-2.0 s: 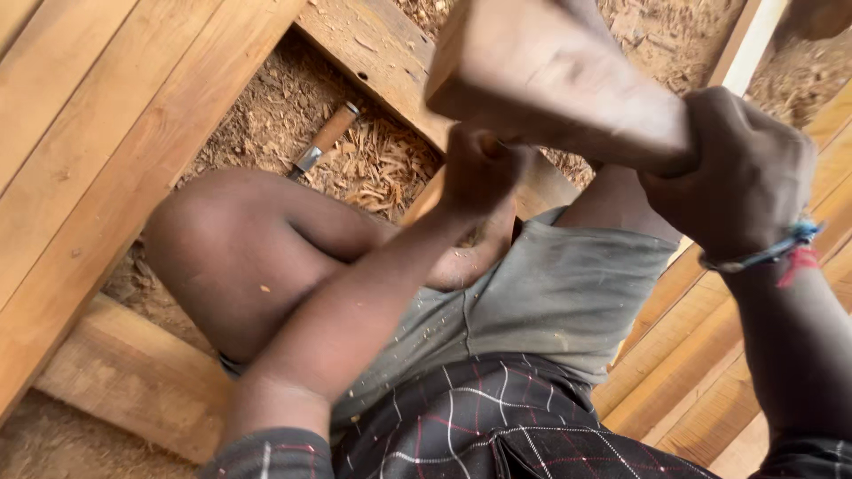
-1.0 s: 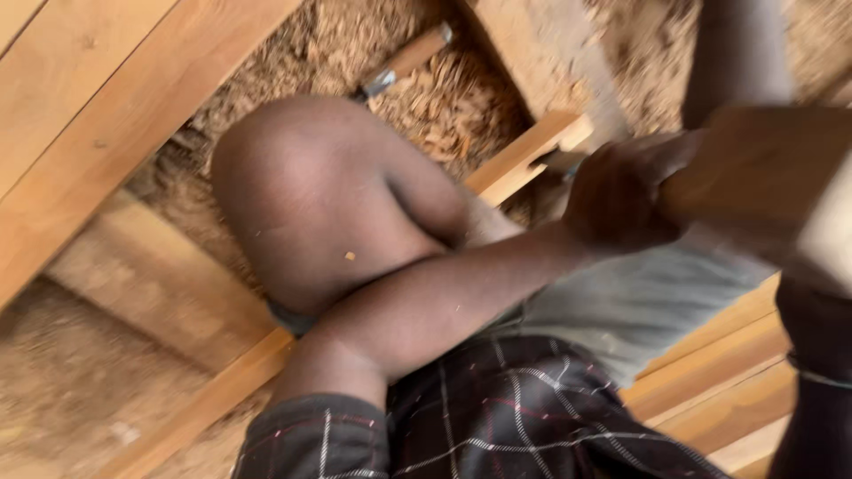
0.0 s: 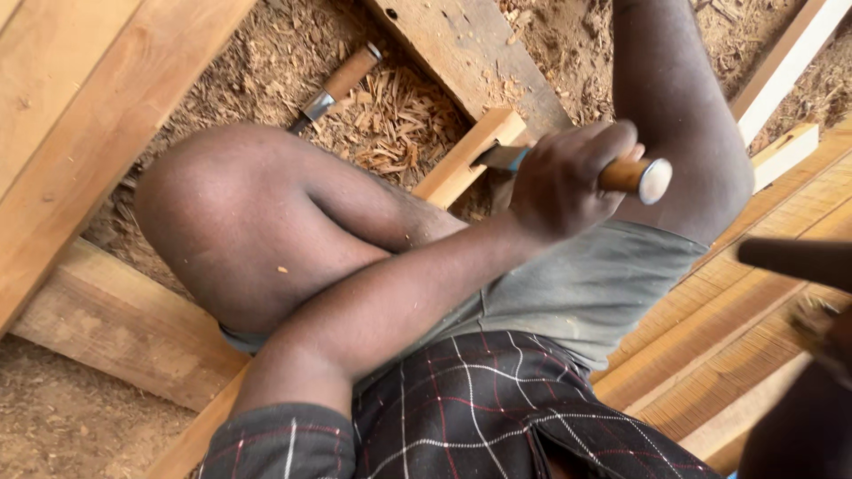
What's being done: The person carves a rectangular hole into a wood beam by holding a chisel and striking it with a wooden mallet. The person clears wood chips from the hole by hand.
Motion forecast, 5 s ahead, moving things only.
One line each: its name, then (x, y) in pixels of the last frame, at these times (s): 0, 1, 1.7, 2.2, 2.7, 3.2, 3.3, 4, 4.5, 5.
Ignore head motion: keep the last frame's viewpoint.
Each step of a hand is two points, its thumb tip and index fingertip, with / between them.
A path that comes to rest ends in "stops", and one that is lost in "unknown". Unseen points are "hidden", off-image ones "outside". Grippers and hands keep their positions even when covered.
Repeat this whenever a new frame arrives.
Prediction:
wide chisel with blue-marked blade: (579, 169) (599, 194) (581, 169) (566, 153) (559, 156) (566, 168) (547, 168) (571, 169) (568, 170) (585, 154)
wooden mallet: (714, 163) (770, 127) (819, 246) outside (851, 237) (679, 164) (656, 154) (735, 179) (784, 268) outside
left hand: (639, 157)/(621, 151) (669, 205)/(661, 178) (662, 154)/(630, 149) (637, 128)/(605, 139) (622, 139)/(602, 135) (629, 157)/(602, 148) (627, 168)/(603, 146) (607, 189)/(596, 165) (620, 161)/(586, 162) (612, 147)/(592, 148)

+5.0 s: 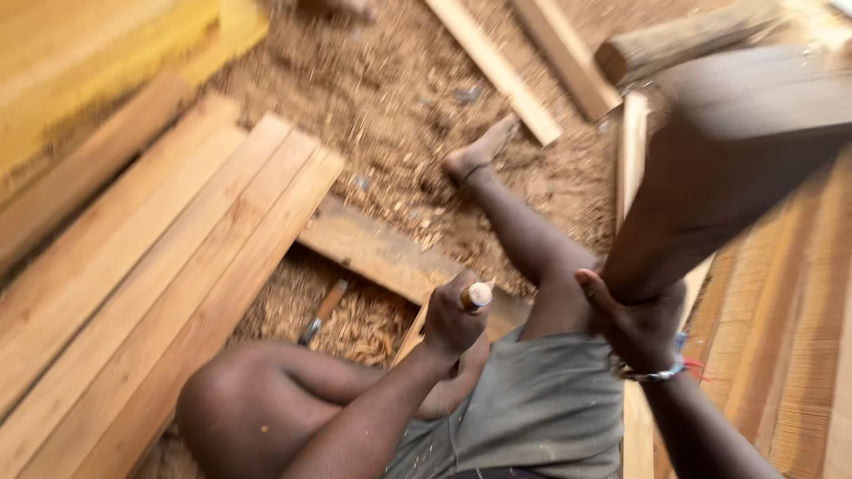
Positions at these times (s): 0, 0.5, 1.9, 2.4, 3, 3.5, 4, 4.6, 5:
wide chisel with blue-marked blade: (471, 298) (430, 283) (456, 307) (436, 293) (435, 292) (444, 296) (446, 297) (455, 280) (458, 288)
wooden mallet: (706, 180) (541, 266) (592, 250) (609, 288) (686, 217) (668, 145) (596, 252) (674, 147) (705, 197)
left hand: (485, 288)/(474, 293) (455, 272)/(448, 277) (493, 283)/(475, 289) (458, 272)/(441, 286) (457, 275)/(445, 291) (466, 281)/(457, 289) (464, 284)/(456, 285) (465, 278)/(459, 274) (469, 287)/(465, 286)
right hand: (579, 276)/(602, 267) (562, 330)/(578, 306) (599, 289)/(594, 290) (606, 272)/(613, 258) (585, 259)/(595, 261) (562, 270)/(588, 253) (552, 301)/(561, 279) (573, 269)/(578, 258) (610, 271)/(627, 262)

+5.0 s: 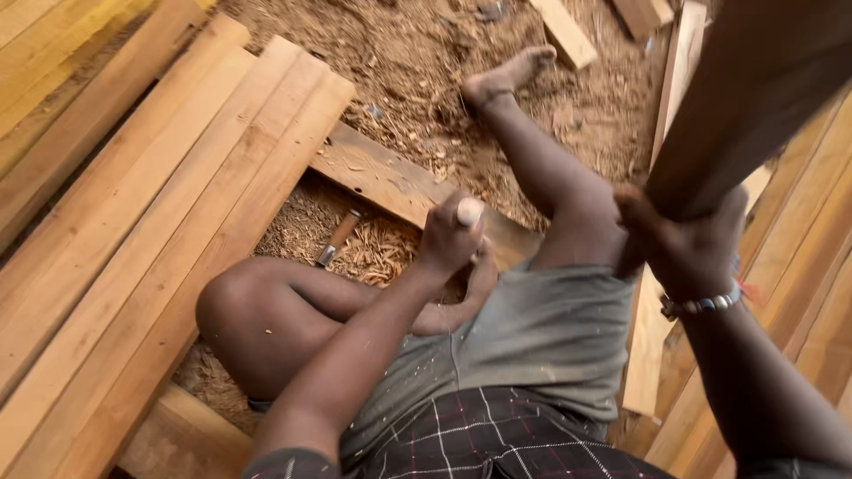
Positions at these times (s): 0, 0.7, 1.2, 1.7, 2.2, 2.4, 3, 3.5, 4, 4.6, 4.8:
wide chisel with blue-marked blade: (465, 217) (438, 212) (434, 196) (489, 263) (485, 253) (486, 258) (487, 259) (490, 251) (489, 254) (491, 260) (488, 266)
wooden mallet: (732, 106) (633, 189) (632, 200) (657, 187) (646, 184) (644, 184) (646, 190) stops
left hand: (475, 216)/(471, 215) (467, 205)/(458, 214) (462, 206)/(452, 184) (542, 265)/(519, 259) (533, 256)/(517, 246) (536, 261)/(517, 250) (537, 266)/(517, 255) (543, 247)/(525, 238) (542, 254)/(526, 243) (544, 257)/(528, 250) (541, 270)/(525, 262)
right hand: (616, 193)/(637, 184) (608, 248)/(615, 251) (622, 240)/(621, 244) (647, 234)/(638, 240) (643, 229)/(640, 240) (643, 228)/(640, 240) (645, 226)/(638, 239) stops

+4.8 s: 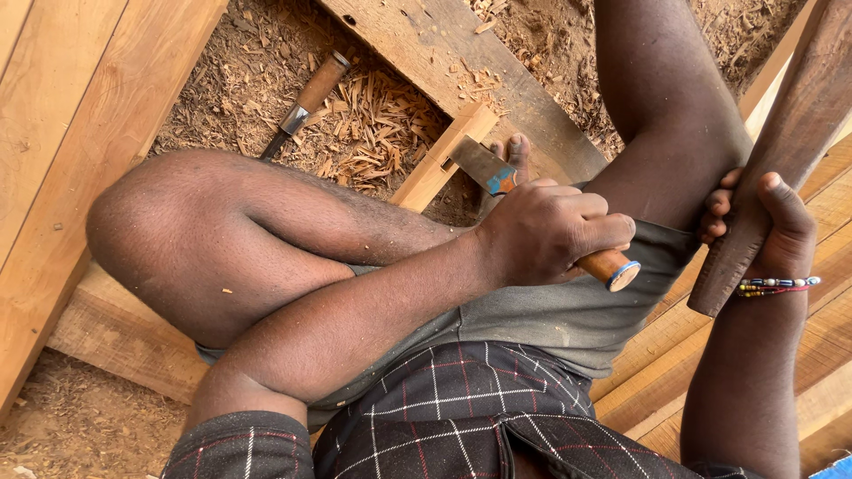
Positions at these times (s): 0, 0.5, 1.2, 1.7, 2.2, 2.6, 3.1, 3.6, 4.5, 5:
wide chisel with blue-marked blade: (546, 217) (553, 211) (553, 209) (554, 211) (553, 213) (555, 212) (561, 211) (568, 200) (521, 189) (552, 162)
wooden mallet: (788, 133) (789, 141) (780, 143) (781, 146) (782, 146) (776, 163) (761, 191) (763, 195) (673, 220) outside
left hand: (625, 249)/(607, 233) (634, 241)/(618, 222) (636, 237)/(621, 218) (636, 239)/(621, 221) (634, 244)/(617, 228) (645, 242)/(619, 226) (650, 243)/(625, 219) (644, 220)/(631, 201) (631, 236)/(600, 210) (588, 175)/(580, 161)
right hand: (771, 186)/(735, 193) (768, 185)/(736, 192) (774, 186)/(737, 195) (772, 187)/(735, 195) (774, 187)/(735, 194) (780, 189)/(738, 200) (783, 197)/(742, 205) (781, 195)/(742, 203) (703, 255)/(766, 267) (723, 241)/(780, 246)

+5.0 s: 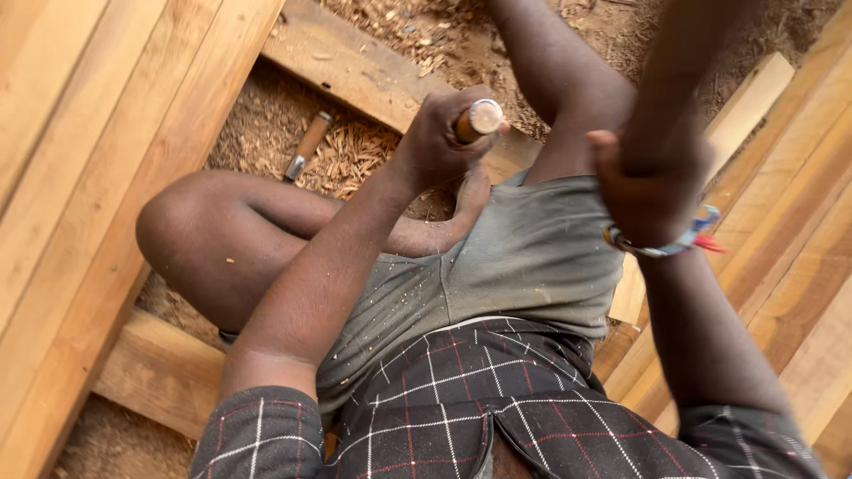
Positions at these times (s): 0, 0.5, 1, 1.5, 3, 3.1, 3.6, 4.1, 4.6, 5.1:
wide chisel with blue-marked blade: (469, 128) (468, 116) (448, 109) hidden (387, 81) (409, 82) (383, 69) (432, 89) (460, 106) (460, 98)
wooden mallet: (679, 73) (777, 132) (695, 102) (528, 116) (639, 87) (663, 85) (646, 88) (646, 124) (658, 136) (712, 171)
left hand: (498, 132)/(489, 122) (504, 117)/(491, 118) (490, 115)/(481, 124) (485, 132)/(478, 142) (430, 47)/(426, 75) (430, 43)/(423, 63) (425, 52)/(406, 63) (477, 90)/(456, 95) (494, 102)/(481, 98) (498, 95)/(485, 93)
right hand: (599, 140)/(632, 126) (705, 128)/(754, 103) (661, 150)/(708, 152) (620, 137)/(636, 138) (609, 167)/(636, 147) (614, 167)/(636, 156) (611, 156)/(625, 151) (610, 159)/(622, 160) (616, 171)/(638, 162) (717, 141)/(693, 141)

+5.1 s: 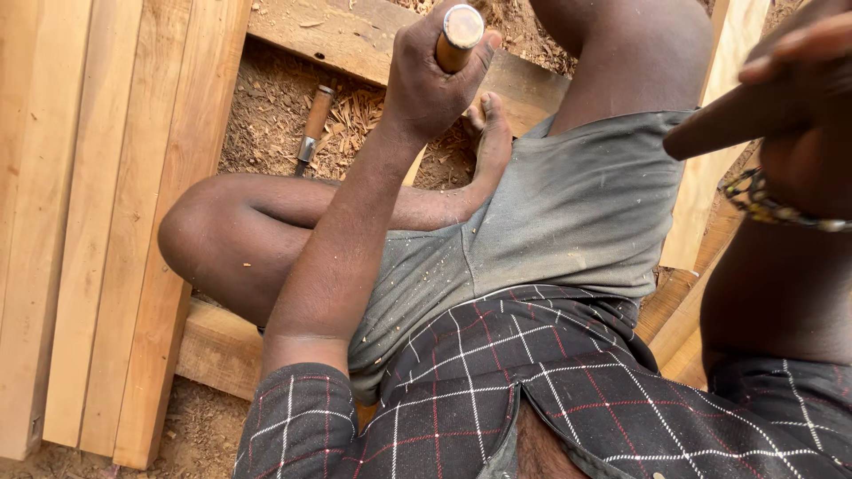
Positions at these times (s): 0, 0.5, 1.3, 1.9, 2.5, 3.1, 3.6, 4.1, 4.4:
wide chisel with blue-marked blade: (453, 51) (441, 70) (434, 80) (454, 78) (404, 56) (434, 107) (420, 63) (418, 32) hidden
wooden mallet: (779, 100) (760, 47) outside outside outside (494, 30) outside outside (460, 87)
left hand: (497, 38)/(481, 38) (480, 59)/(465, 68) (459, 68)/(456, 72) (457, 68)/(455, 65) (444, 38)/(429, 55) (464, 92)/(459, 89) (451, 52)/(443, 61) outside/(434, 11) (464, 93)/(453, 76)
right hand: (786, 60)/(753, 60) (689, 77)/(717, 48) (677, 13)/(690, 25) outside (609, 69)/(641, 54) (605, 54)/(640, 33) outside outside (603, 67)/(619, 50)

